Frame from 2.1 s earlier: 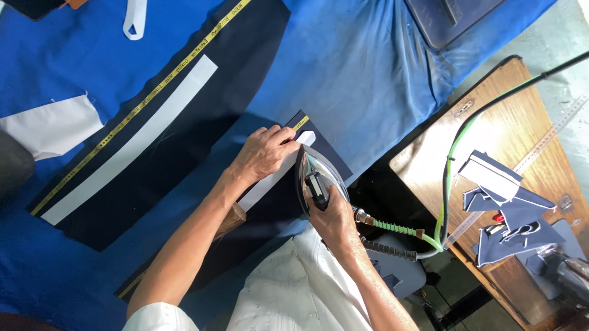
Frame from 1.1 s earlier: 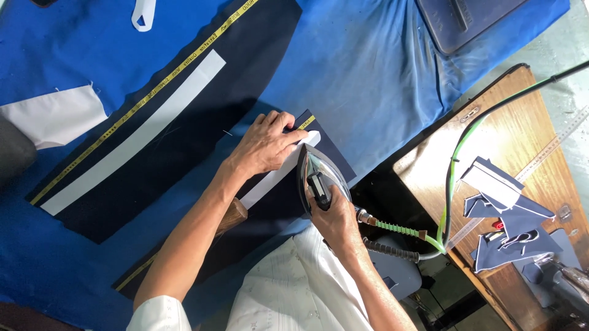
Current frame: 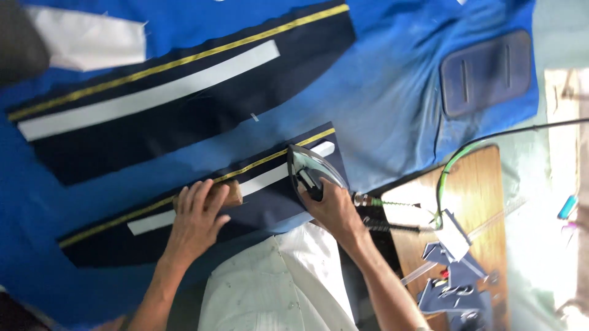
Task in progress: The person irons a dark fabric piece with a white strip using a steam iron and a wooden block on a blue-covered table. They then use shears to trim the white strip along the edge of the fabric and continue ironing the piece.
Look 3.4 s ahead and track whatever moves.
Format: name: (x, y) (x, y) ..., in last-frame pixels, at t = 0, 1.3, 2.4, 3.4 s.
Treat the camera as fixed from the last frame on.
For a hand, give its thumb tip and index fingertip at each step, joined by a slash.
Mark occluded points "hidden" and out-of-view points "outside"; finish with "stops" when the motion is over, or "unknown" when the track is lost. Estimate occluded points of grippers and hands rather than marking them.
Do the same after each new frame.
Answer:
steam iron: (315, 177) (309, 156) stops
wooden block: (214, 197) (242, 157) (251, 158) (251, 158)
left hand: (229, 216)/(226, 187) (255, 166)/(242, 147) (198, 192)/(187, 176) (48, 152)/(58, 153)
right hand: (292, 186)/(310, 180) (307, 180)/(308, 171) (339, 194)/(317, 160) (249, 108)/(283, 83)

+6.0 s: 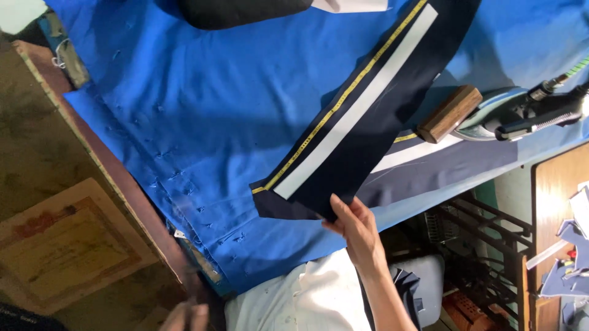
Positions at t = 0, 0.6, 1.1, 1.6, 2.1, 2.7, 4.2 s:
navy fabric piece with white strip: (368, 115) (367, 114) (363, 115) (364, 121) (364, 124) stops
large black shears: (191, 280) (260, 256) (260, 238) (258, 241) (259, 241) (266, 237) (286, 222)
left hand: (205, 299)/(199, 299) (245, 295)/(239, 297) (240, 270)/(233, 278) (243, 271)/(235, 278) (242, 269)/(233, 278) (245, 268)/(239, 272) (270, 247)/(268, 254)
right hand: (333, 199)/(325, 191) (326, 216)/(325, 217) (320, 212)/(330, 227) (321, 216)/(318, 212) (321, 219)/(318, 215) (317, 219)/(314, 217) (316, 221)/(324, 229)

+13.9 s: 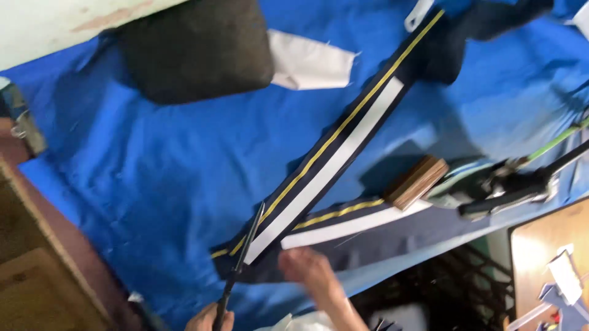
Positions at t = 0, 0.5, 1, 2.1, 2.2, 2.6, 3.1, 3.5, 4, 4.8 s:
navy fabric piece with white strip: (342, 152) (330, 169) (331, 175) (327, 185) (327, 185) (328, 183) (329, 184) (329, 180) (331, 179) (333, 175)
large black shears: (238, 268) (211, 308) (210, 324) (215, 302) (219, 297) (225, 290) (232, 284) (224, 295) (227, 291) (239, 277)
left hand: (228, 312)/(228, 314) outside outside outside outside (207, 319)/outside (214, 318)/(215, 315) (206, 329)/outside (210, 323)/outside (223, 307)/(211, 323)
right hand: (289, 254)/(284, 255) (252, 262)/(256, 261) (265, 264)/(265, 274) (265, 263)/(274, 282) (265, 258)/(265, 258) (265, 259)/(265, 251) (272, 250)/(271, 242) (266, 263)/(263, 274) (270, 257)/(268, 254) (284, 241)/(282, 236)

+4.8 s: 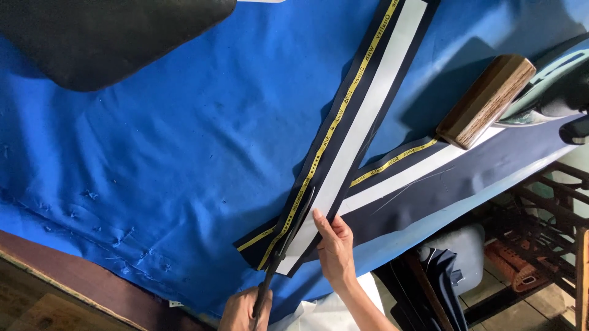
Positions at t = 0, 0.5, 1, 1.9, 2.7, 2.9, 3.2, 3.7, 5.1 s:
navy fabric piece with white strip: (364, 120) (353, 140) (344, 152) (344, 153) (352, 141) (351, 140) (355, 127) (358, 121) (364, 98)
large black shears: (277, 257) (273, 264) (276, 266) (286, 252) (301, 226) (299, 228) (304, 219) (312, 209) (332, 172)
left hand: (269, 291)/(261, 310) (265, 304)/(264, 302) (270, 304)/(268, 297) (283, 283)/(282, 275) (295, 262)/(295, 270) (295, 264)/(290, 279) (303, 255)/(298, 247) (308, 244)/(304, 262) (334, 207)/(329, 211)
right hand: (318, 217)/(314, 211) (304, 231)/(304, 242) (314, 222)/(312, 215) (324, 206)/(321, 201) (340, 175)/(334, 164) (338, 173)/(330, 161) (360, 138)/(354, 145) (359, 134)/(347, 124) (380, 79)/(368, 74)

